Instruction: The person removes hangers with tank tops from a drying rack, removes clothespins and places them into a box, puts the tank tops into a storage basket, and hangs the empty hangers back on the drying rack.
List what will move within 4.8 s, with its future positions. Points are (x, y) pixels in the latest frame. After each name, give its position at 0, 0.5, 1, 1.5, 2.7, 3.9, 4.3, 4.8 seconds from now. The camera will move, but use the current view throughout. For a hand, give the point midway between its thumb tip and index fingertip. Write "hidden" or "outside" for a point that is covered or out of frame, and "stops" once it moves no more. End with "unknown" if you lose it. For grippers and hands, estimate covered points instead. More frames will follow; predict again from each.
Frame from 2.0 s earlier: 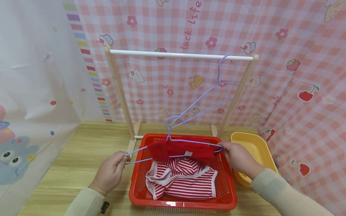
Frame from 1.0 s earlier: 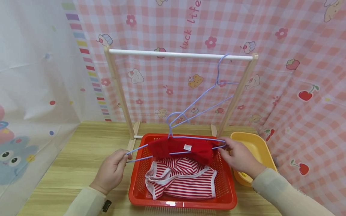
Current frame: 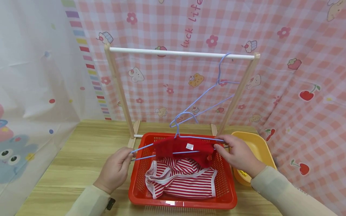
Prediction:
light purple wire hanger: (179, 142) (183, 143) (188, 147) (193, 149) (197, 151) (199, 149) stops
left hand: (136, 152) (140, 154) (145, 156) (149, 158) (156, 158) (158, 161) (160, 161) (160, 157)
right hand: (212, 142) (208, 142) (201, 143) (198, 144) (195, 146) (194, 143) (196, 145) (196, 145)

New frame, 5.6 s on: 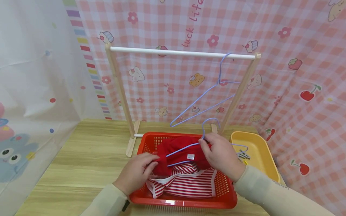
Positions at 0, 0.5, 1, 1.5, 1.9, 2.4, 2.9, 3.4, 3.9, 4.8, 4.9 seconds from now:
light purple wire hanger: (203, 148) (206, 147) (208, 148) (210, 148) (211, 148) (212, 145) (206, 142) (199, 134) (190, 124) (196, 106) (197, 105)
left hand: (160, 159) (156, 159) (153, 159) (151, 158) (150, 159) (151, 159) (156, 157) stops
right hand: (199, 143) (203, 142) (205, 141) (208, 141) (210, 140) (210, 137) (205, 135) (199, 127) (191, 117) (197, 98) (198, 96)

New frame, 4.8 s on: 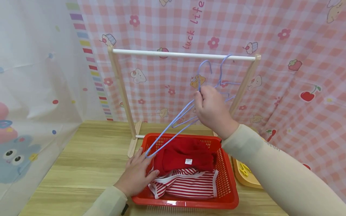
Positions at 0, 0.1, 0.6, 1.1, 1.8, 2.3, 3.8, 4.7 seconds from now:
light purple wire hanger: (197, 107) (198, 106) (208, 98) (215, 92) (219, 91) (220, 92) (222, 96) (221, 92)
right hand: (198, 99) (199, 97) (208, 89) (214, 81) (219, 78) (220, 81) (219, 86) (222, 92)

